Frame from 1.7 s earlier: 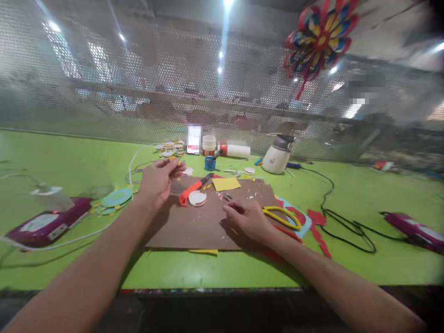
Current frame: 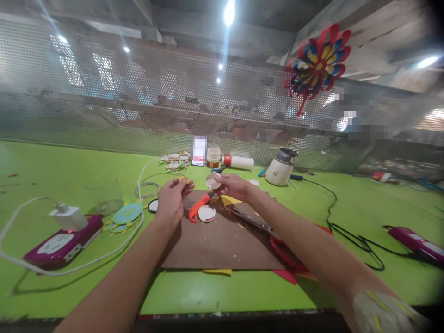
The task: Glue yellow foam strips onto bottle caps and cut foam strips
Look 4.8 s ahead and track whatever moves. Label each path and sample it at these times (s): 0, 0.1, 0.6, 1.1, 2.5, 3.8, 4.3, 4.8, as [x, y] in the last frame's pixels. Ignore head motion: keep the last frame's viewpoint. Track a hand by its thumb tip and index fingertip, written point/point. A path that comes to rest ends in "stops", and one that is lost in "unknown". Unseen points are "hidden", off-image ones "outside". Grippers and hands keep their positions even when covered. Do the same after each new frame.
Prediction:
white paper cup-bottom cap: [213, 182] [216, 185] [206, 191] [199, 197] [199, 197] [224, 219] [229, 232] [229, 232]
white paper cup-bottom cap: [207, 214] [207, 214] [207, 214] [205, 213] [223, 203] [218, 206] stops
small yellow foam strips: [182, 179] [182, 179] [183, 179] [182, 179] [186, 179] hidden [212, 194] [207, 190]
left hand: [183, 174]/[184, 174] [184, 174]/[185, 175] [185, 176]/[186, 177] [188, 179]/[185, 181] [191, 179]/[189, 180] unknown
right hand: [208, 182]/[207, 182] [209, 186]/[209, 185] [206, 197]/[205, 191] [208, 223]/[211, 220] [227, 209]/[230, 215] [237, 226]/[235, 231] [247, 230]/[245, 236] unknown

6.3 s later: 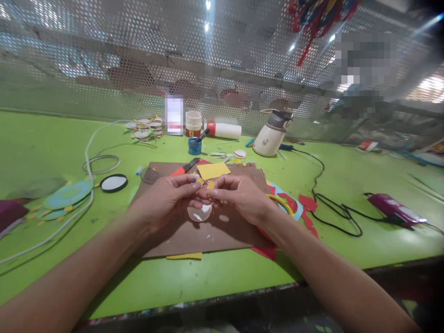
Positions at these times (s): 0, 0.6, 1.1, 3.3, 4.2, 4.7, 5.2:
small yellow foam strips: [205, 184] [204, 195] [205, 197] hidden hidden [182, 192] [181, 213]
blue hot glue gun: hidden hidden hidden [336, 144] [261, 164] [246, 187] [245, 192]
right hand: [207, 193]/[214, 195] [206, 198]/[211, 203] [206, 197]/[209, 202] [326, 141]/[322, 140] [267, 183]/[259, 182] [246, 203]/[245, 210] [238, 207]/[247, 212]

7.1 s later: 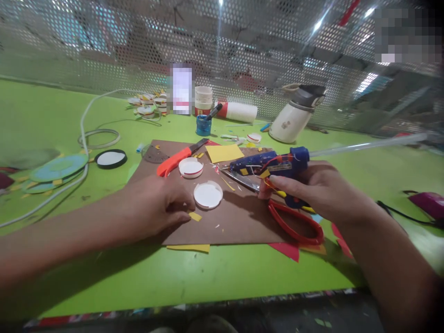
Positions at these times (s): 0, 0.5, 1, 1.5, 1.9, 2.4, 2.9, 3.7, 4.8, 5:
white paper cup-bottom cap: [207, 194] [207, 194] [207, 194] [207, 194] [207, 194] [207, 194] [208, 196] [199, 177] [205, 196] [208, 197]
small yellow foam strips: [195, 216] [188, 200] [179, 181] [169, 191] [179, 189] [182, 194] hidden hidden [173, 189] [179, 199]
blue hot glue gun: [273, 165] [277, 165] [275, 164] [270, 168] [265, 172] [265, 172] [261, 173] [268, 168] [276, 165] [274, 172]
right hand: [269, 180]/[266, 196] [272, 180]/[269, 194] [272, 176]/[270, 196] [268, 181]/[266, 199] [262, 185]/[262, 203] [265, 182]/[263, 201] [260, 188]/[260, 202] [267, 181]/[264, 198] [276, 181]/[269, 194] [276, 192]/[266, 195]

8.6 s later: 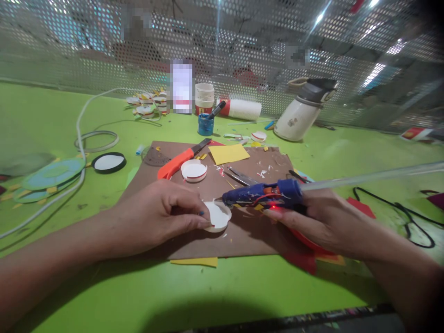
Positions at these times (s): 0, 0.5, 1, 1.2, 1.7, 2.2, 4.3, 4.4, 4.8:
blue hot glue gun: [266, 196] [265, 196] [268, 194] [265, 196] [266, 198] [266, 197] hidden [274, 184] [288, 157]
left hand: [208, 218]/[205, 233] [209, 220]/[205, 234] [210, 220]/[207, 232] [209, 220]/[207, 233] [212, 220]/[208, 233] [211, 222]/[208, 234] [212, 222]/[208, 233] [213, 223]/[207, 234] [212, 227]/[208, 238]

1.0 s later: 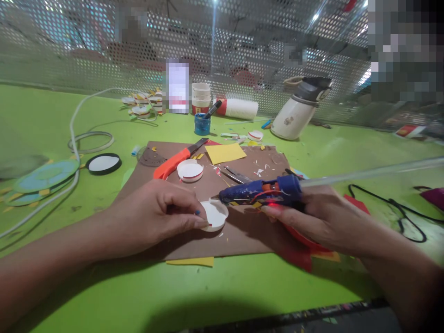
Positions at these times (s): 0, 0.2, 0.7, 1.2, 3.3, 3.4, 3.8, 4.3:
blue hot glue gun: [264, 193] [261, 195] [262, 196] [262, 196] hidden [270, 183] [283, 155] [255, 160]
left hand: [206, 220]/[203, 232] [205, 220]/[204, 233] [208, 220]/[205, 233] [207, 222]/[204, 234] [207, 222]/[204, 233] [208, 223]/[203, 234] [208, 227]/[205, 238] [206, 230]/[204, 238]
right hand: [266, 209]/[298, 225] [264, 211]/[289, 224] [266, 212]/[296, 231] [267, 212]/[287, 228] unknown

